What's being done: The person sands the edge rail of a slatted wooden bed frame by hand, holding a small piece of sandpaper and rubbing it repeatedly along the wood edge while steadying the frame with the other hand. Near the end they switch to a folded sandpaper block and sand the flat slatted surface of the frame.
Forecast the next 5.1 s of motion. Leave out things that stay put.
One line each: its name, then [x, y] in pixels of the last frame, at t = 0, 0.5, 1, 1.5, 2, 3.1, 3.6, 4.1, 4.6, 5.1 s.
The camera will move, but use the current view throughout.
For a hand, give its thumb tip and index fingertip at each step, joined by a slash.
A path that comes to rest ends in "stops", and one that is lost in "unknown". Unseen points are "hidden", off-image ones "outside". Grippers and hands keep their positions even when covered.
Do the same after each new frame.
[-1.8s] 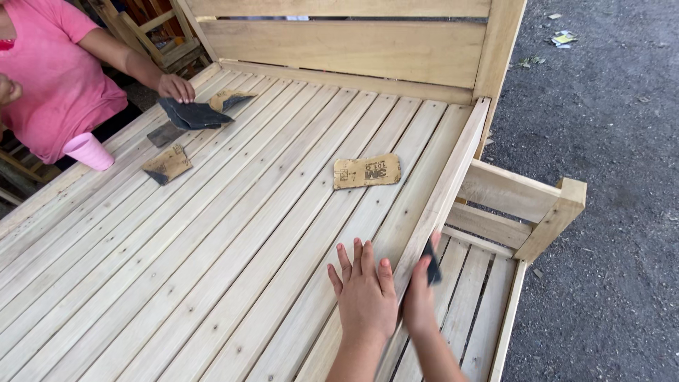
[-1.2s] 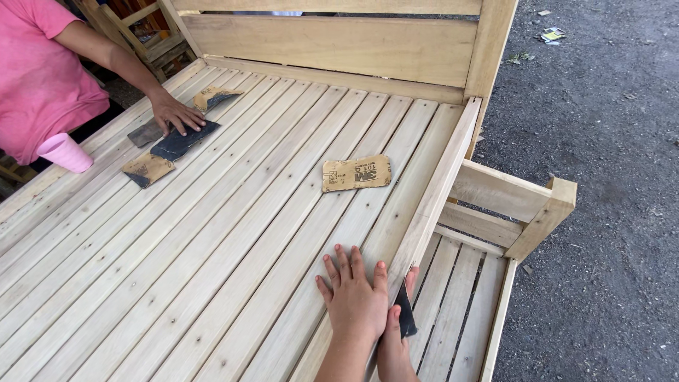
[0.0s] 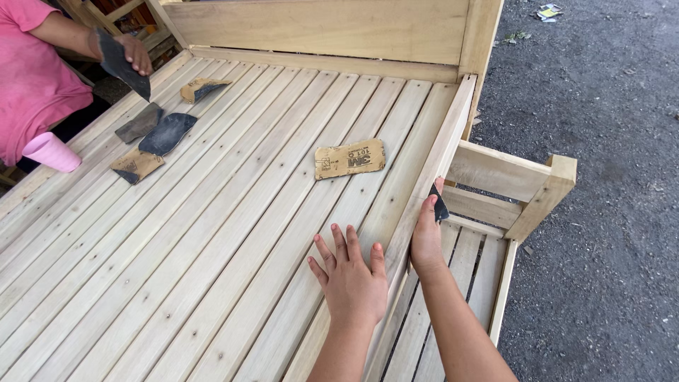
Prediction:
small black sandpaper piece: [438, 205] [440, 210] [439, 224] [438, 232] [437, 238] [447, 230] [449, 227] [451, 227] [451, 233] [438, 261]
left hand: [376, 248]/[346, 231] [376, 252]/[347, 234] [379, 255]/[350, 238] [379, 260]/[351, 240] [381, 260]/[352, 241] [392, 263]/[362, 244] [401, 247]/[369, 230] [406, 241]/[375, 225] stops
right hand: [431, 201]/[436, 182] [438, 205]/[436, 186] [435, 219]/[429, 201] [433, 225]/[434, 206] [432, 229]/[431, 211] [445, 217]/[425, 207] [446, 213]/[426, 205] [445, 225]/[429, 213] [445, 230]/[427, 219] [441, 237]/[432, 226]

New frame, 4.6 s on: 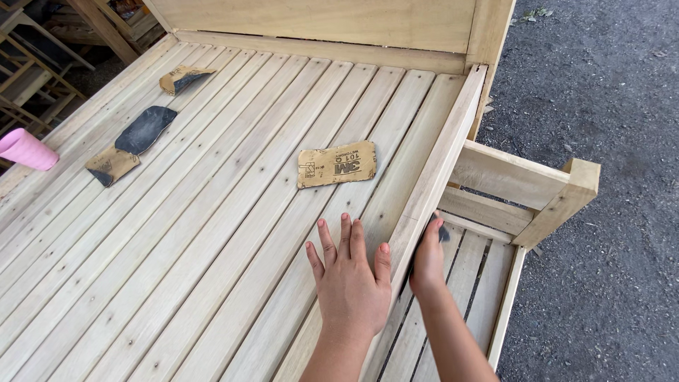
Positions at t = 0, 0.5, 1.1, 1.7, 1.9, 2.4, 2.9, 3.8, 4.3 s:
small black sandpaper piece: [442, 230] [426, 262] [424, 258] [421, 273] [402, 309] [400, 311] [402, 305] [437, 214] [465, 153]
left hand: [383, 247]/[353, 224] [385, 245]/[354, 223] [382, 245]/[353, 226] [384, 246]/[355, 224] [382, 245]/[354, 226] [380, 242]/[352, 224] [380, 242]/[353, 224] [380, 240]/[351, 221] [394, 220]/[365, 202]
right hand: [435, 228]/[416, 214] [430, 236]/[422, 222] [419, 250]/[419, 228] [415, 261]/[413, 238] [402, 289]/[411, 261] [396, 299]/[407, 257] [398, 297]/[408, 253] [425, 205]/[438, 177] [461, 145]/[460, 130]

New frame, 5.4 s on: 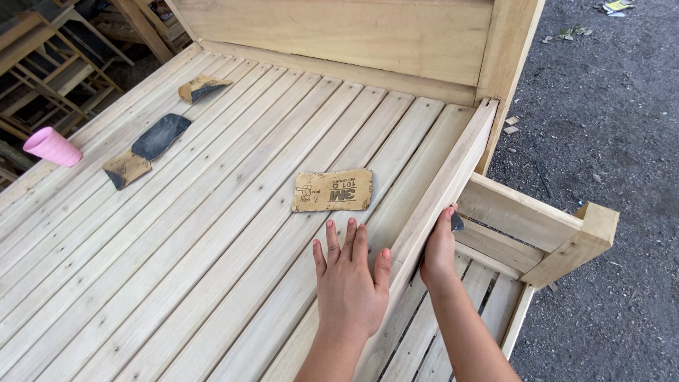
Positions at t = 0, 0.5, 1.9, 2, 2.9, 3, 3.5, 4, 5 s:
small black sandpaper piece: [456, 221] [462, 212] [449, 228] [471, 189] [473, 190] [466, 203] [461, 208] [467, 199] [419, 268]
left hand: [385, 252]/[358, 231] [390, 247]/[362, 225] [406, 222]/[378, 204] [408, 223]/[379, 205] [407, 217]/[380, 203] [408, 217]/[380, 202] [408, 217]/[379, 202] [407, 216]/[378, 201] [358, 293]/[343, 260]
right hand: [448, 213]/[430, 207] [456, 201]/[431, 198] [447, 212]/[454, 196] [468, 174]/[466, 162] [462, 186]/[441, 181] [458, 192]/[450, 189] [465, 189]/[453, 183] [458, 193]/[431, 191] [403, 264]/[425, 233]

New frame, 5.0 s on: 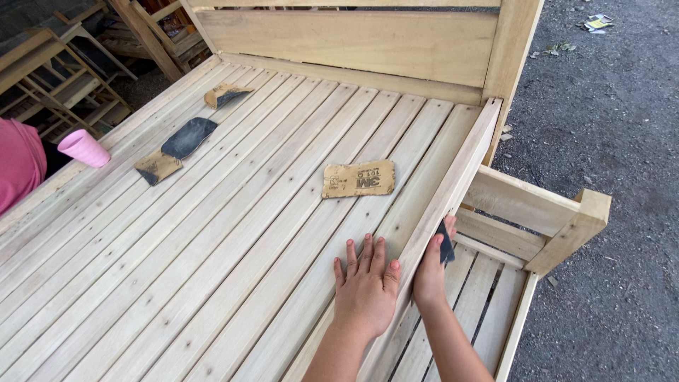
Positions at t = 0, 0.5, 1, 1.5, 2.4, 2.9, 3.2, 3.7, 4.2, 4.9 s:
small black sandpaper piece: [446, 243] [420, 295] [378, 372] outside [410, 308] [431, 277] [371, 379] [378, 371] [395, 347] [411, 317]
left hand: [396, 263]/[378, 239] [334, 352]/[338, 318] [337, 363]/[344, 330] unknown
right hand: [434, 238]/[448, 215] [406, 291]/[420, 261] [371, 361]/[390, 321] outside/[379, 341] [397, 310]/[413, 280] [429, 271]/[424, 248] [368, 374]/[389, 329] [379, 355]/[395, 324] [390, 335]/[395, 312] [409, 303]/[398, 285]

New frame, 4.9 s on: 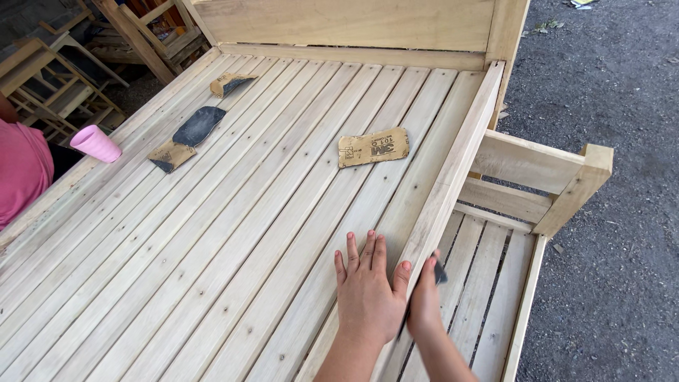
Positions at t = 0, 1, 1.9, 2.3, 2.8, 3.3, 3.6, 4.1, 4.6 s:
small black sandpaper piece: [438, 272] [430, 287] [424, 309] [419, 316] [414, 313] [414, 312] [418, 315] [412, 324] [395, 349]
left hand: [405, 261]/[375, 238] [402, 263]/[375, 244] [372, 307]/[341, 282] [371, 306]/[340, 281] [373, 306]/[344, 277] stops
right hand: [436, 257]/[421, 245] [420, 291]/[413, 271] [411, 310]/[400, 288] [410, 308]/[404, 286] [405, 310]/[408, 287] [404, 310]/[397, 289] [407, 311]/[390, 292] [401, 319]/[400, 301] [391, 344]/[393, 315]

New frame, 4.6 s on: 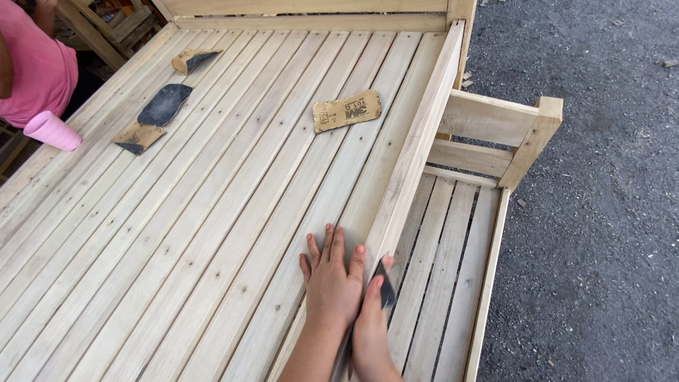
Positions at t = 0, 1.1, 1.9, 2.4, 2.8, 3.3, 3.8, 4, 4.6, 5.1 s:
small black sandpaper piece: [385, 286] [399, 268] [395, 272] [401, 258] [391, 272] [401, 253] [414, 215] [403, 234] [403, 231] [418, 189]
left hand: [360, 247]/[335, 231] [360, 248]/[335, 231] [359, 247]/[334, 231] [359, 247]/[335, 231] [357, 246]/[334, 230] [361, 237]/[338, 222] [370, 218]/[345, 207] [375, 208]/[350, 198] [385, 182]/[359, 176] [393, 162]/[369, 157]
right hand: [381, 281]/[381, 260] [390, 264]/[388, 246] [387, 265]/[386, 248] [392, 257]/[387, 241] [385, 265]/[387, 245] [396, 244]/[395, 227] [413, 202]/[410, 193] [400, 227]/[404, 209] [402, 215]/[406, 193] [416, 177]/[420, 159]

